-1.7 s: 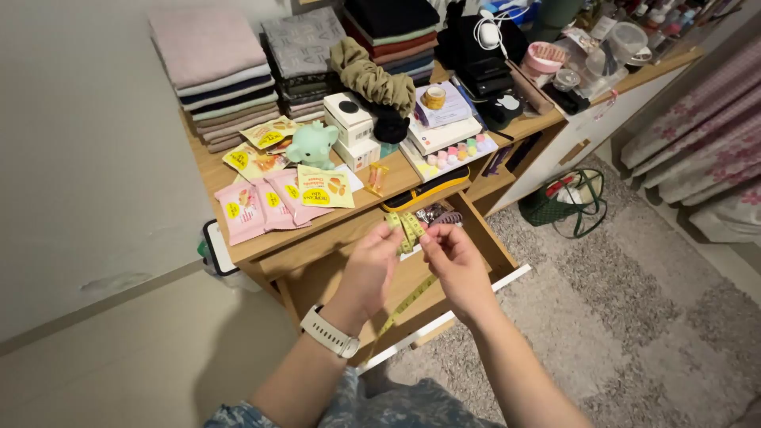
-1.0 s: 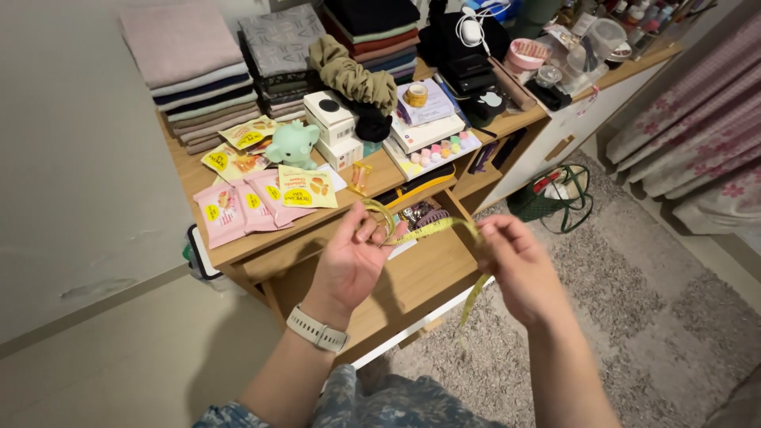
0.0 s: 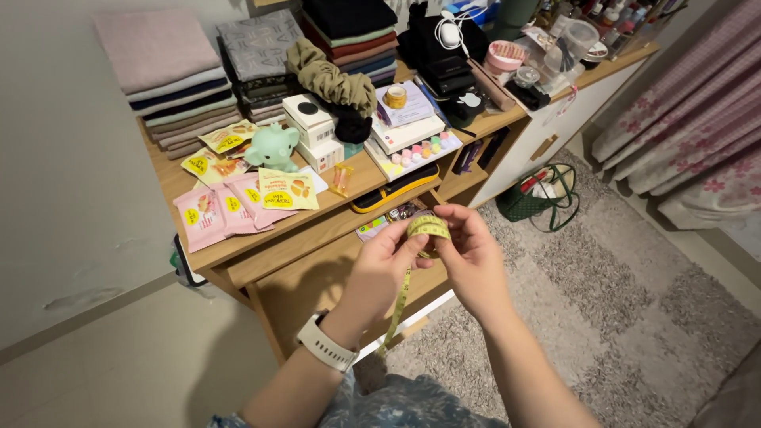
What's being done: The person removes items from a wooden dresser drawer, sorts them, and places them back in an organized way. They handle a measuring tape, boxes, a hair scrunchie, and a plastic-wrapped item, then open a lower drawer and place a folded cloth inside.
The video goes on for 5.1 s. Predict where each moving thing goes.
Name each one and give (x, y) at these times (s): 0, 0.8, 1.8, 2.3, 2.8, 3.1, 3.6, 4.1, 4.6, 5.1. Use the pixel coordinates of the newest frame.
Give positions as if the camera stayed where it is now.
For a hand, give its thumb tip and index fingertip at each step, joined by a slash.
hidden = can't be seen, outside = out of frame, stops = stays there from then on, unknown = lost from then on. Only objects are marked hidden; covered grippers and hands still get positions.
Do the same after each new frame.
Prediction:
yellow measuring tape: (427, 229) (428, 237) (434, 241) (442, 239) (433, 240) (425, 234) (422, 246) (411, 226) (426, 233) (402, 215)
left hand: (426, 239)/(429, 224) (421, 230)/(428, 232) (418, 234)/(419, 227) (438, 246)/(431, 225) (439, 234)/(433, 222) (417, 233)/(418, 223) (418, 234)/(420, 231) (404, 222)/(409, 226) (431, 229)/(428, 232) (379, 205)/(397, 219)
right hand: (433, 237)/(437, 207) (442, 227)/(434, 219) (455, 221)/(438, 220) (457, 216)/(440, 220) (437, 212)/(438, 214) (438, 222)/(435, 212) (433, 232)/(435, 211) (410, 236)/(406, 230) (444, 225)/(438, 229) (394, 266)/(394, 251)

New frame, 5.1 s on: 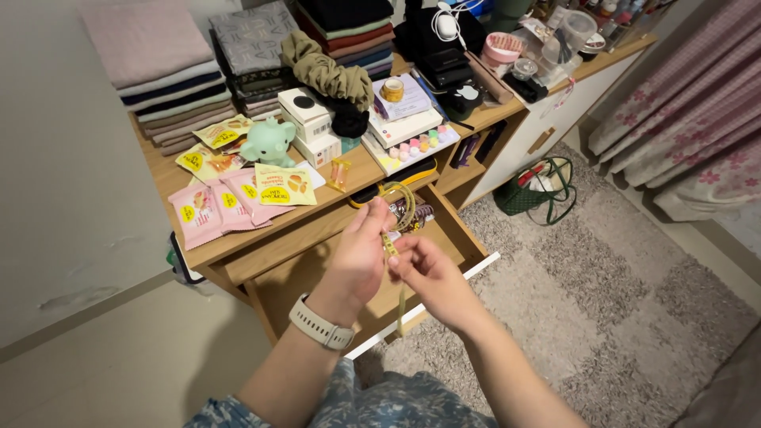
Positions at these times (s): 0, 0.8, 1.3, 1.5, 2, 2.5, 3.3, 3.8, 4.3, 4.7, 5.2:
yellow measuring tape: (397, 210) (400, 221) (415, 246) (437, 272) (443, 295) (413, 234) (440, 193) (431, 193) (417, 195) (443, 203) (466, 185)
left hand: (374, 201)/(392, 215) (377, 208)/(386, 217) (402, 232)/(414, 235) (434, 263)/(445, 270) (463, 266)/(451, 284) (407, 213)/(405, 237) (425, 188)/(454, 171) (417, 184)/(435, 175) (404, 189)/(420, 187) (447, 199)/(440, 175) (458, 191)/(453, 198)
right hand: (390, 263)/(390, 248) (489, 239)/(486, 234) (521, 216)/(520, 213) (493, 195)/(494, 192) (405, 227)/(406, 225) (428, 231)/(415, 246) (452, 189)/(444, 178) (435, 201)/(424, 195) (425, 210)/(417, 207) (457, 199)/(429, 206) (492, 203)/(464, 213)

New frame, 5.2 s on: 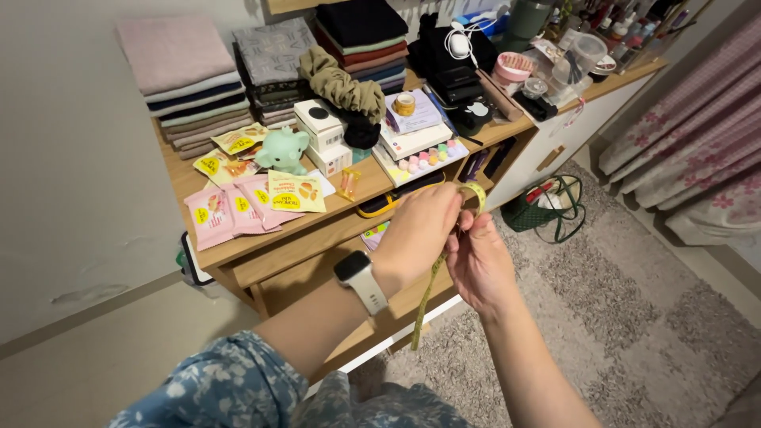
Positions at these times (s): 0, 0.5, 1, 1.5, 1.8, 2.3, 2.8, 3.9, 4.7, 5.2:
yellow measuring tape: (470, 200) (448, 209) (440, 205) (440, 206) (432, 201) (433, 212) (437, 211) (424, 225) (421, 243) (411, 222)
left hand: (460, 205)/(456, 212) (452, 208)/(452, 201) (434, 193)/(438, 194) (430, 198)/(428, 198) (430, 200)/(441, 202) (415, 208)/(434, 201) (429, 198)/(418, 198) (434, 214)/(443, 218) (411, 233)/(414, 243) (409, 206)/(420, 220)
right hand: (494, 219)/(467, 227) (467, 223)/(445, 232) (454, 217)/(434, 227) (454, 219)/(434, 230) (449, 214)/(430, 223) (440, 226)/(420, 228) (444, 222)/(423, 229) (444, 230)/(428, 225) (441, 237)/(428, 249) (433, 213)/(417, 229)

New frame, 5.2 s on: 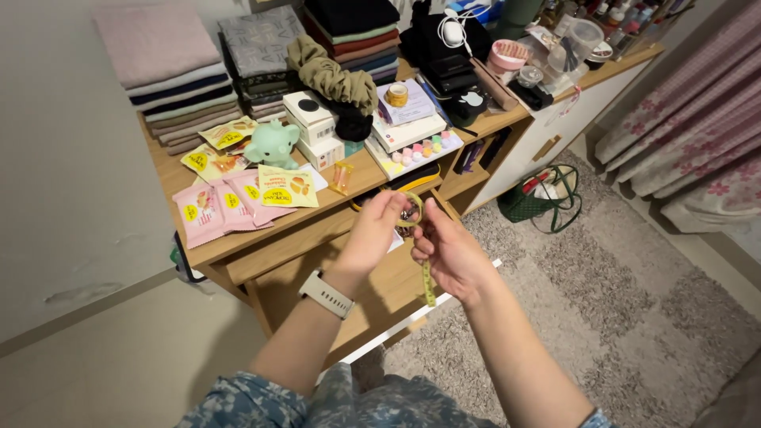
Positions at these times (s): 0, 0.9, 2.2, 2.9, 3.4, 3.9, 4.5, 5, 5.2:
yellow measuring tape: (408, 210) (398, 206) (409, 211) (411, 219) (419, 200) (414, 223) (432, 198) (420, 210) (419, 212)
left hand: (405, 195)/(416, 208) (389, 207)/(400, 204) (389, 214)/(412, 225) (394, 207)/(410, 211) (402, 191)/(417, 194) (421, 212)/(417, 207) (428, 201)/(434, 198) (406, 209)/(409, 216) (415, 210)/(404, 216)
right hand: (430, 201)/(413, 218) (419, 214)/(415, 221) (416, 219)/(405, 220) (431, 217)/(418, 226) (434, 207)/(420, 210) (439, 215)/(422, 225) (450, 205)/(434, 211) (445, 208)/(425, 217) (441, 210)/(424, 218)

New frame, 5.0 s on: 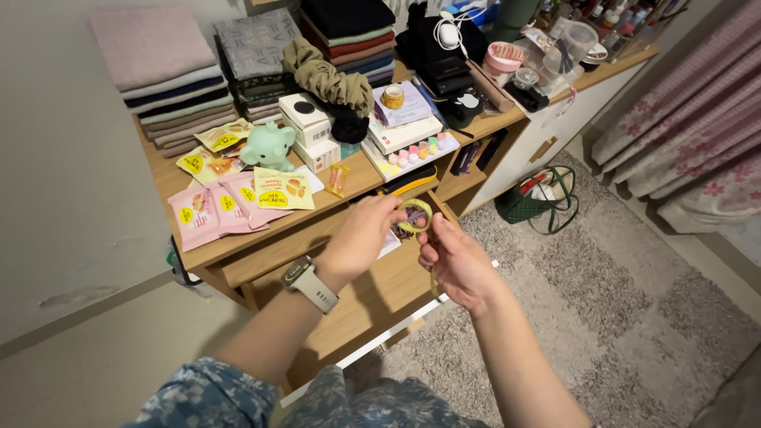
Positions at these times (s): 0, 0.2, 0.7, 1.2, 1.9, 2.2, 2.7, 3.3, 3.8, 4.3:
yellow measuring tape: (415, 216) (414, 218) (415, 208) (420, 211) (408, 223) (406, 235) (412, 227) (465, 246) (474, 255) (429, 218)
left hand: (401, 215)/(405, 222) (410, 216)/(399, 222) (403, 205)/(417, 220) (414, 209)/(418, 216) (392, 206)/(408, 219) (400, 228)/(402, 236) (405, 229)/(420, 238) (462, 248)/(451, 262) (475, 257)/(465, 267) (424, 218)/(427, 203)
right hand: (440, 215)/(420, 223) (436, 216)/(419, 225) (430, 212)/(426, 207) (424, 217)/(414, 211) (416, 231)/(412, 236) (421, 241)/(413, 244) (428, 237)/(418, 238) (483, 257)/(471, 260) (489, 260)/(479, 263) (438, 220)/(431, 223)

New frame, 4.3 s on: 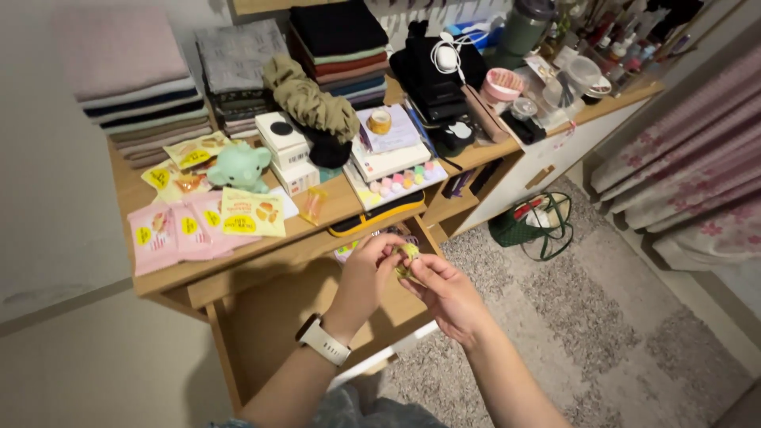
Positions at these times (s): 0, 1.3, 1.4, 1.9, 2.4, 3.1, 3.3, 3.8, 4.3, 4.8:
yellow measuring tape: (405, 258) hidden hidden hidden (383, 107) (375, 203) (384, 203) (403, 205) (416, 216) (438, 222)
small yellow adhesive tape roll: (379, 118) hidden hidden hidden hidden (377, 202) hidden hidden hidden hidden
left hand: (401, 257)/(406, 241) (302, 268)/(302, 252) (303, 270)/(302, 254) (306, 278)/(307, 265) (313, 271)/(315, 258) (361, 196)/(375, 195) (383, 199)/(387, 191) (408, 200)/(410, 190) (411, 207)/(418, 212) (423, 208)/(435, 207)
right hand: (415, 262)/(407, 264) (375, 124)/(373, 111) (375, 122)/(372, 111) (379, 111)/(375, 100) (379, 115)/(378, 93) (380, 219)/(371, 186) (393, 210)/(385, 193) (415, 209)/(405, 194) (424, 215)/(416, 200) (439, 222)/(439, 205)

